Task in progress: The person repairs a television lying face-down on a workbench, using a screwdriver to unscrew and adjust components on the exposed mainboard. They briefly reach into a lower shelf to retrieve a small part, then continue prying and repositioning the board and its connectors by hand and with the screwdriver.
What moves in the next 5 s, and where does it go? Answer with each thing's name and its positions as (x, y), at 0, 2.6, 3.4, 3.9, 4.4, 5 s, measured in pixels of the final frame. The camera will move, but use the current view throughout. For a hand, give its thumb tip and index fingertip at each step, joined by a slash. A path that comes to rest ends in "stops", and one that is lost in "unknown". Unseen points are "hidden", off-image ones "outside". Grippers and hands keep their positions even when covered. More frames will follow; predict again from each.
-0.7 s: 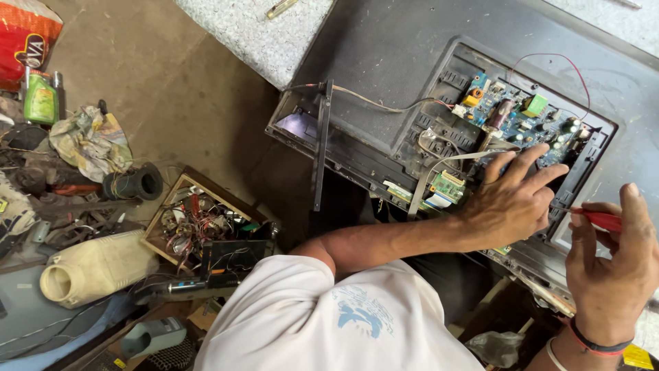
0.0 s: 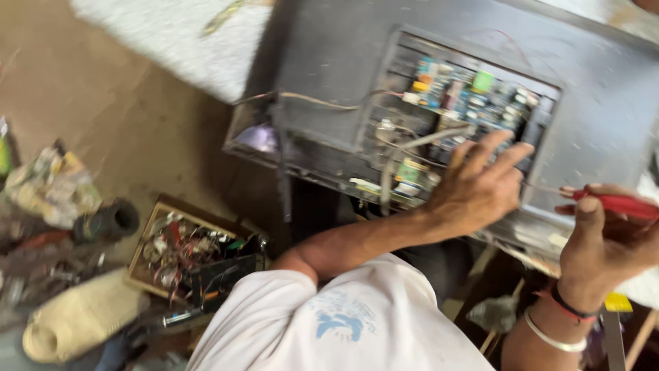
red-handled screwdriver: (610, 201) hidden outside stops
blue TV mainboard: (474, 103) (485, 124) stops
left hand: (517, 189)/(510, 180) (264, 22)/(259, 28) (256, 60)/(251, 59) (282, 151)/(274, 148) (452, 225)/(451, 207) (507, 244)/(511, 213)
right hand: (590, 204)/outside outside unknown

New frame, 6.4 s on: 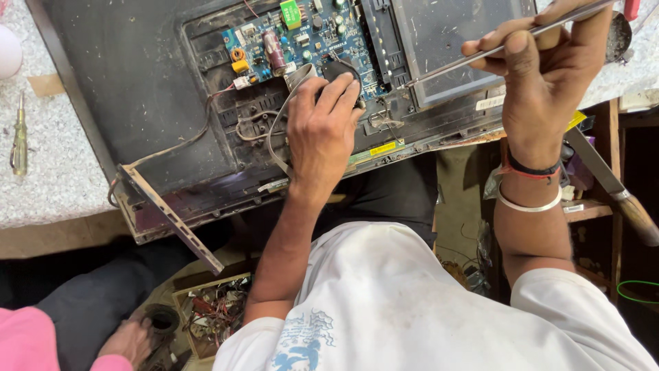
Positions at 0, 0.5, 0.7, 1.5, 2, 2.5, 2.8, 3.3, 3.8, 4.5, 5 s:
long teal-handled screwdriver: (541, 29) (536, 32) (541, 30) (557, 42) (557, 91) (549, 33) (568, 26) (565, 71) (566, 39) (569, 48) (570, 52)
small screw: (401, 88) (391, 88) (389, 87) (386, 85) hidden hidden hidden hidden (374, 81) (380, 77) (385, 76)
left hand: (362, 113)/(356, 82) (356, 112)/(356, 90) (356, 113)/(356, 91) (357, 113)/(358, 91) (359, 112)/(357, 90) (358, 111)/(358, 90) (357, 110)/(358, 90) (358, 112)/(357, 89) (378, 87)/(369, 63) (381, 83)/(374, 71) (387, 88)/(378, 68)
right hand: (517, 44)/(541, 25) (477, 50)/(505, 39) (464, 57)/(491, 48) (436, 68)/(461, 62) (428, 85)/(446, 75) (416, 71)/(435, 60) (425, 72)/(434, 53) (443, 69)/(456, 58) (479, 51)/(499, 28) (477, 53)/(497, 34) (473, 51)/(488, 42)

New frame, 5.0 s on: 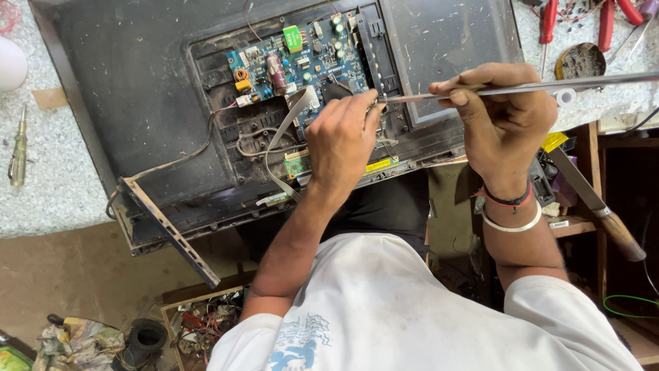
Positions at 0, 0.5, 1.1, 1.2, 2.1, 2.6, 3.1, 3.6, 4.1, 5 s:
long teal-handled screwdriver: (546, 87) (539, 104) (540, 112) (536, 111) (544, 112) (548, 77) (542, 77) (540, 105) (550, 91) (536, 108)
small screw: (379, 100) (382, 107) hidden hidden hidden hidden hidden hidden hidden (359, 114)
left hand: (381, 110)/(372, 92) (366, 131)/(364, 100) (365, 131)/(364, 107) (366, 131)/(364, 107) (376, 131)/(366, 105) (387, 115)/(374, 102) (385, 116)/(373, 102) (385, 115)/(374, 103) (379, 112)/(372, 104) (350, 125)/(343, 105)
right hand: (460, 81)/(473, 74) (445, 97)/(453, 90) (425, 104)/(430, 96) (420, 106)/(424, 95) (420, 103)/(426, 95) (421, 91)/(440, 87) (422, 98)/(425, 80) (423, 107)/(424, 87) (455, 94)/(461, 87) (475, 106)/(483, 93)

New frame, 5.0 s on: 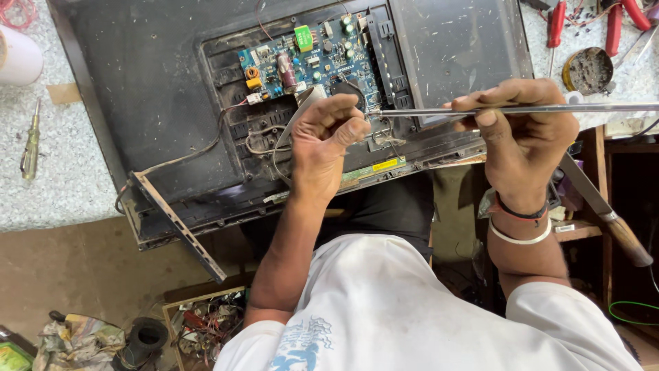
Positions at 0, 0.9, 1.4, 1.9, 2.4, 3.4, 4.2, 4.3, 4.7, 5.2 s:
long teal-handled screwdriver: (546, 108) (553, 99) (545, 73) (538, 69) (538, 77) (543, 85) (543, 84) (545, 84) (554, 85) (549, 95)
small screw: (369, 113) (378, 109) (377, 105) (373, 109) (406, 92) (407, 92) (408, 90) (409, 89) (411, 91) (405, 102)
left hand: (358, 124)/(352, 104) (366, 119)/(357, 107) (371, 115)/(364, 101) (377, 120)/(365, 95) (341, 148)/(333, 109) (340, 135)/(339, 121) (340, 138)/(340, 123) (340, 138)/(340, 123) (359, 138)/(347, 121) (392, 125)/(377, 111)
right hand: (484, 106)/(493, 93) (499, 99)/(499, 92) (498, 80)/(493, 76) (500, 76)/(492, 72) (532, 76)/(527, 74) (529, 84)/(530, 82) (529, 81)/(528, 80) (529, 81)/(528, 80) (533, 82)/(532, 82) (520, 94)/(521, 90)

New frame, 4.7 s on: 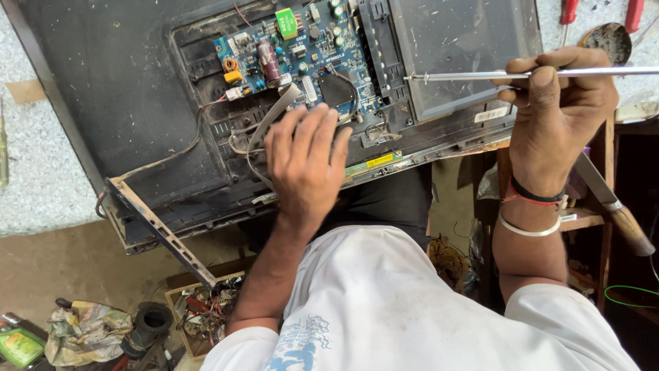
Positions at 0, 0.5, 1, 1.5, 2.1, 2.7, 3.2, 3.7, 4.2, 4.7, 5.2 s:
long teal-handled screwdriver: (566, 73) (560, 86) (553, 92) (552, 98) (550, 106) (549, 104) (546, 123) (545, 125) (542, 134) (543, 132) (549, 98)
small screw: (407, 78) (400, 93) (386, 101) (391, 101) (381, 103) stops
left hand: (351, 132)/(337, 114) (387, 116)/(370, 101) (394, 115)/(376, 102) (400, 116)/(382, 100) (393, 118)/(370, 107) (384, 113)/(373, 113) (385, 117)/(376, 113) (385, 115)/(377, 115) (384, 115)/(375, 115) (384, 114)/(376, 113) (384, 115)/(372, 117)
right hand: (543, 71)/(541, 68) (527, 87)/(529, 79) (501, 88)/(505, 79) (494, 92)/(502, 83) (484, 98)/(493, 88) (480, 95)/(490, 87) (469, 107)/(477, 99) (445, 109)/(453, 100) (443, 113)/(450, 105) (439, 111)/(446, 103) (432, 101)/(443, 89)

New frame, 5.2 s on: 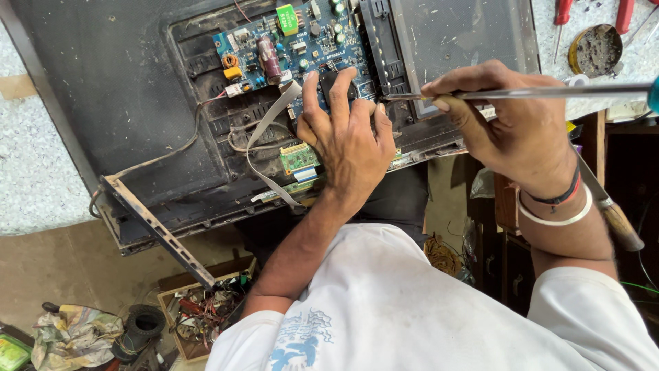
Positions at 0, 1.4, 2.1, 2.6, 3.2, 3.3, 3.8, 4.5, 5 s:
long teal-handled screwdriver: (551, 93) (536, 43) (550, 82) (558, 70) (555, 111) (560, 121) (553, 113) (556, 92) (556, 93)
left hand: (384, 112)/(372, 115) (379, 108)/(373, 99) stops
right hand: (435, 97)/(446, 84) (413, 93)/(430, 80) (412, 98)/(427, 85) (411, 92)/(432, 79) (411, 104)/(425, 74) (420, 101)/(420, 65) (411, 108)/(404, 80) (402, 99)/(391, 58) (412, 104)/(403, 65)

